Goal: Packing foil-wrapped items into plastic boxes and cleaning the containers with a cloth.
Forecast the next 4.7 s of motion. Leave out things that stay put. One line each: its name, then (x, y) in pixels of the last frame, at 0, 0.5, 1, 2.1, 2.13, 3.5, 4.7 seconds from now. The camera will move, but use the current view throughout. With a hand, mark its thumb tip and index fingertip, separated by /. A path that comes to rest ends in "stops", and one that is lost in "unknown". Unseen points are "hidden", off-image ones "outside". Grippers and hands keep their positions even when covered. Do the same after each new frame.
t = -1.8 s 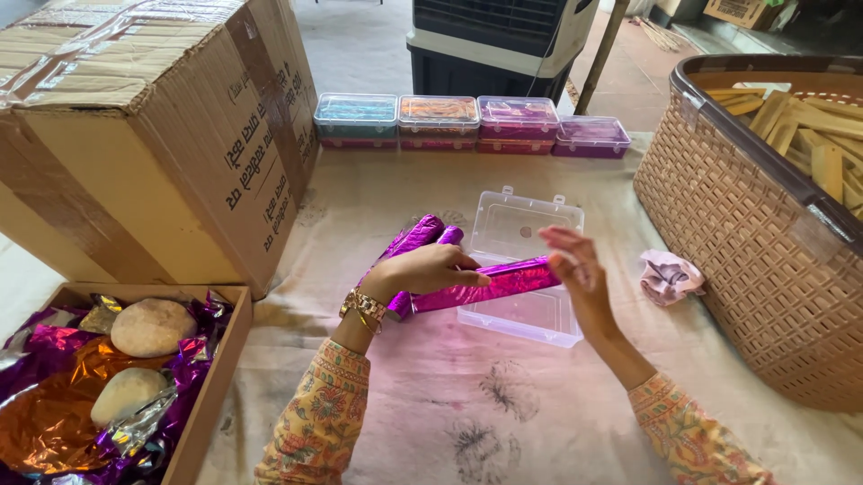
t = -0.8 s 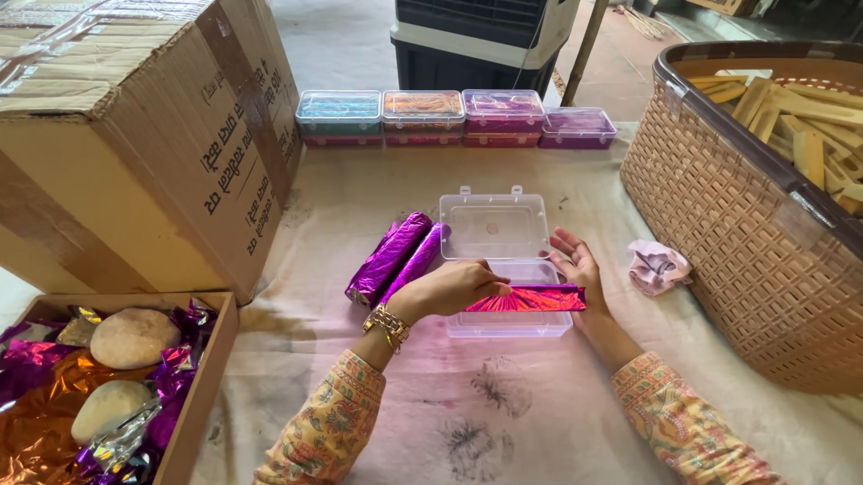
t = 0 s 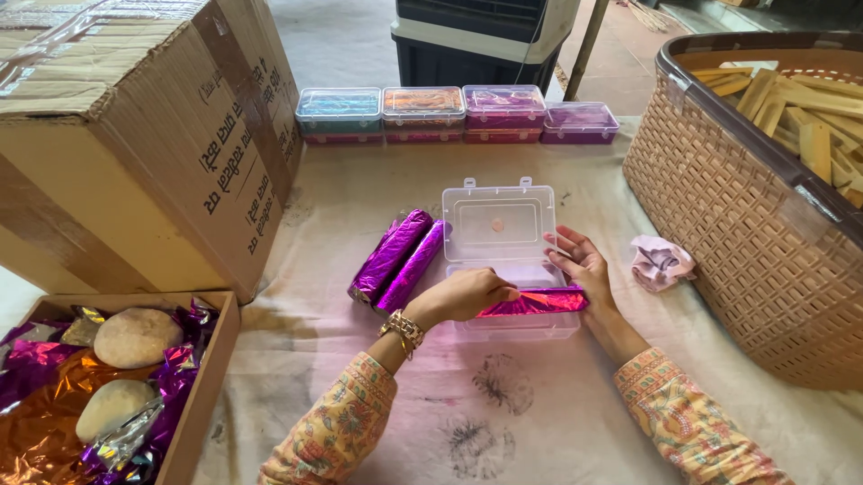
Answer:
magenta foil-wrapped roll: (523, 302) (519, 314) (520, 320) (511, 321) stops
magenta foil-wrapped roll: (391, 253) (391, 253) (391, 253) (395, 251) (395, 250) (421, 220) (513, 299)
left hand: (517, 293)/(515, 293) (512, 307)/(507, 305) (515, 311)/(507, 308) (400, 238)/(389, 219) (402, 241)/(385, 214) (413, 220)/(414, 200) (504, 291)/(507, 288)

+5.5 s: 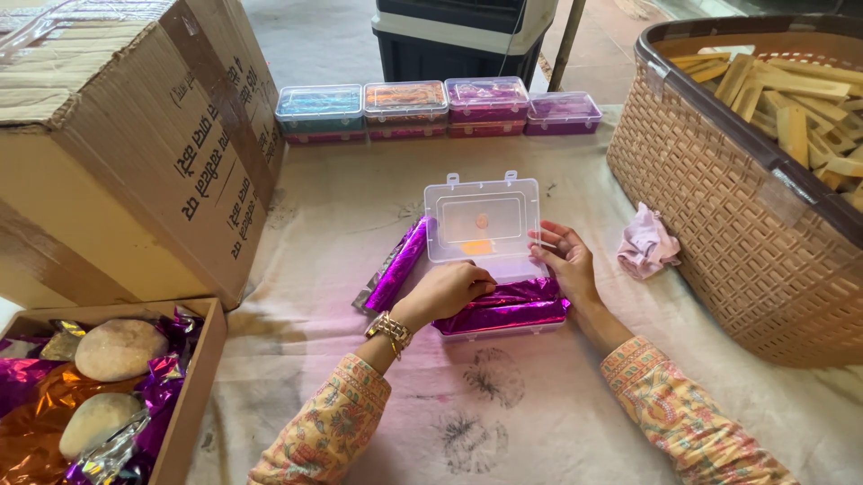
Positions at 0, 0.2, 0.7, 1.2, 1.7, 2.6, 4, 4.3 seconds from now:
slim magenta foil-wrapped roll: (398, 267) (400, 264) (406, 256) (405, 256) (396, 244) (515, 247) (504, 277) (502, 278)
left hand: (491, 288)/(489, 286) (466, 242)/(471, 241) (418, 262)/(381, 217) (413, 259)/(389, 229) (398, 249)/(379, 211) (502, 264)/(506, 238) (491, 275)/(484, 272) (492, 276)/(484, 277)

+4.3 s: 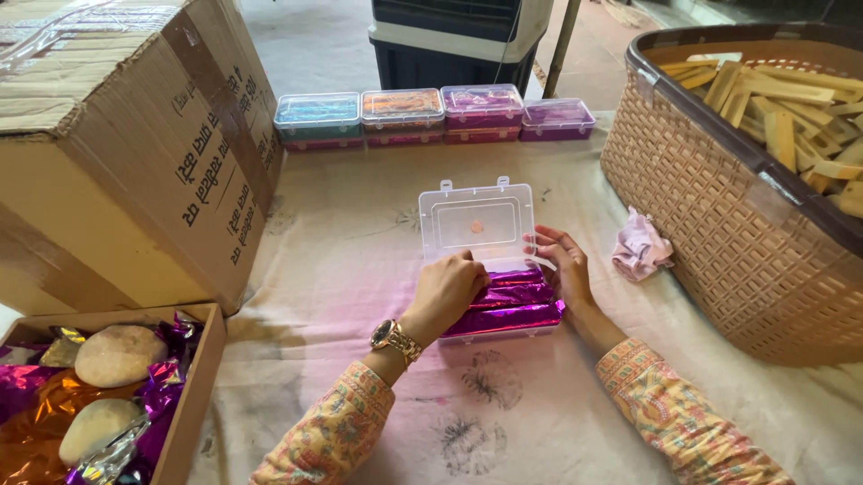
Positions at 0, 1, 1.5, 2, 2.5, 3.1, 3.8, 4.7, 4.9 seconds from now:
left hand: (489, 278)/(482, 279) (546, 298)/(541, 299) (567, 330)/(561, 321) (569, 329)/(564, 320) (550, 311)/(550, 271) (458, 296)/(458, 275) (438, 318)/(434, 310) (436, 323)/(436, 315) (434, 321)/(430, 310)

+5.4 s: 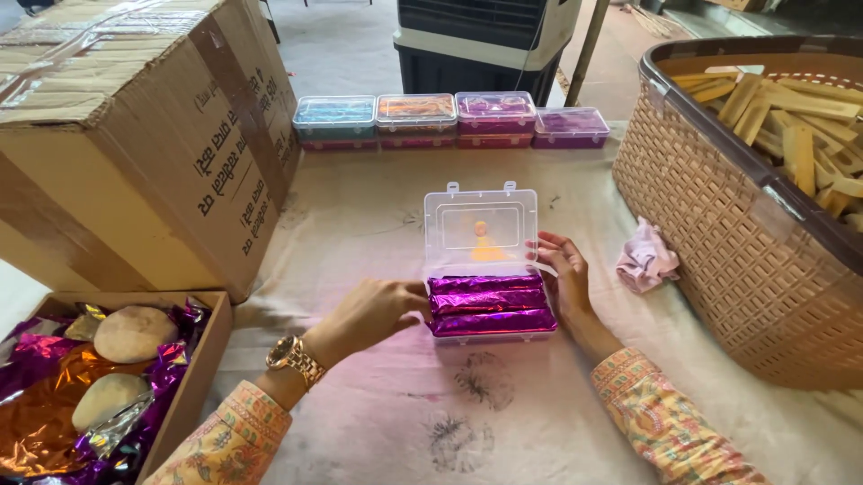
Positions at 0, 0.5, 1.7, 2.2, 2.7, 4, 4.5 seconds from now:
left hand: (421, 320)/(432, 318) (428, 323)/(439, 322) (433, 313)/(435, 309) (433, 297)/(441, 289) (439, 297)/(442, 292) (548, 323)/(550, 305) (517, 292)/(514, 280)

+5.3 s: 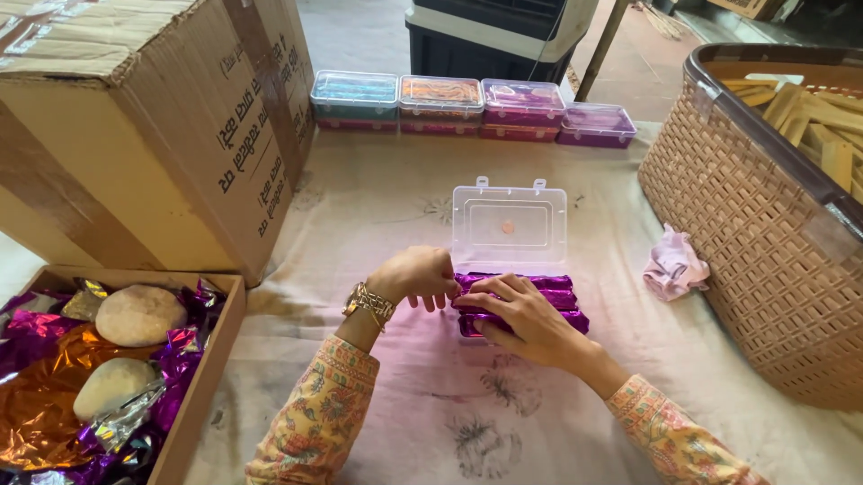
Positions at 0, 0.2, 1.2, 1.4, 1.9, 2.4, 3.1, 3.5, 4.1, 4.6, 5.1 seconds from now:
clear plastic box with hinged lid: (512, 273) (512, 273) (512, 273) (512, 273) (512, 273) (516, 281) (525, 305) (523, 308) (527, 308) (537, 286) (536, 283)
left hand: (454, 287)/(447, 298) (459, 292)/(448, 301) (456, 295)/(450, 301) (458, 294)/(448, 301) (465, 297)/(441, 297) (455, 254)/(435, 220) (481, 308)/(490, 262) (489, 324)/(504, 271) (492, 334)/(500, 288) (504, 314)/(518, 261) (508, 306)/(518, 262)
right hand: (477, 326)/(459, 301) (476, 323)/(465, 303) (462, 320)/(463, 305) (477, 288)/(471, 270) (581, 312)/(568, 261) (577, 288)/(577, 246) (571, 291)/(563, 269) (561, 299)/(545, 282) (530, 360)/(539, 295) (549, 309)/(570, 269) (551, 303)/(566, 259)

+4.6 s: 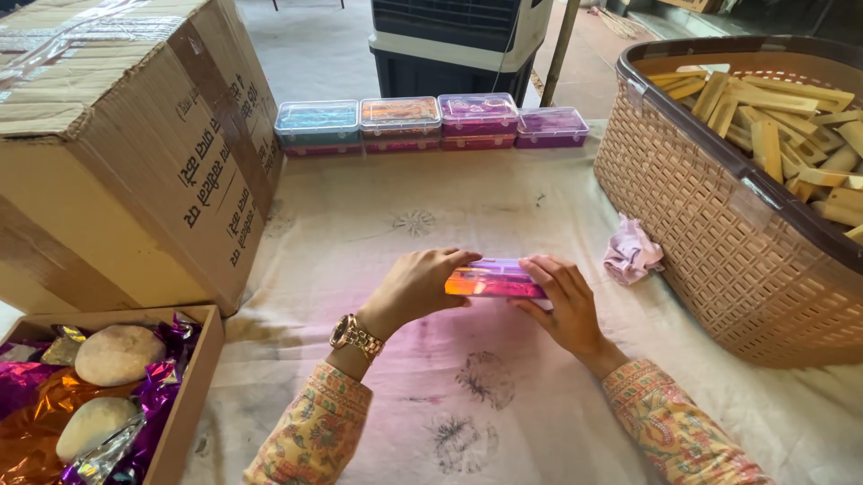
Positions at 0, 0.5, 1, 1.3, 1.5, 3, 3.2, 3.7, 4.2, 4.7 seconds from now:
clear plastic box with hinged lid: (494, 280) (492, 278) (489, 276) (477, 253) (475, 259) (491, 285) (502, 282) (499, 283) stops
crumpled pink cloth: (631, 252) (631, 252) (631, 252) (631, 252) (617, 253) (520, 252) (458, 284) (464, 274) (491, 249) (494, 243)
left hand: (469, 311)/(477, 259) (472, 303)/(478, 260) (470, 304)/(476, 258) (472, 293)/(474, 247) (470, 321)/(470, 260) (477, 335)/(436, 254) (472, 333)/(441, 256) (477, 332)/(437, 253) stops
right hand: (513, 302)/(525, 262) (514, 296)/(521, 253) (514, 293)/(518, 252) (576, 253)/(590, 218) (599, 259)/(612, 239) (502, 302)/(507, 254) (455, 356)/(461, 285) (464, 337)/(461, 271) (476, 288)/(488, 248) (484, 282)/(492, 253)

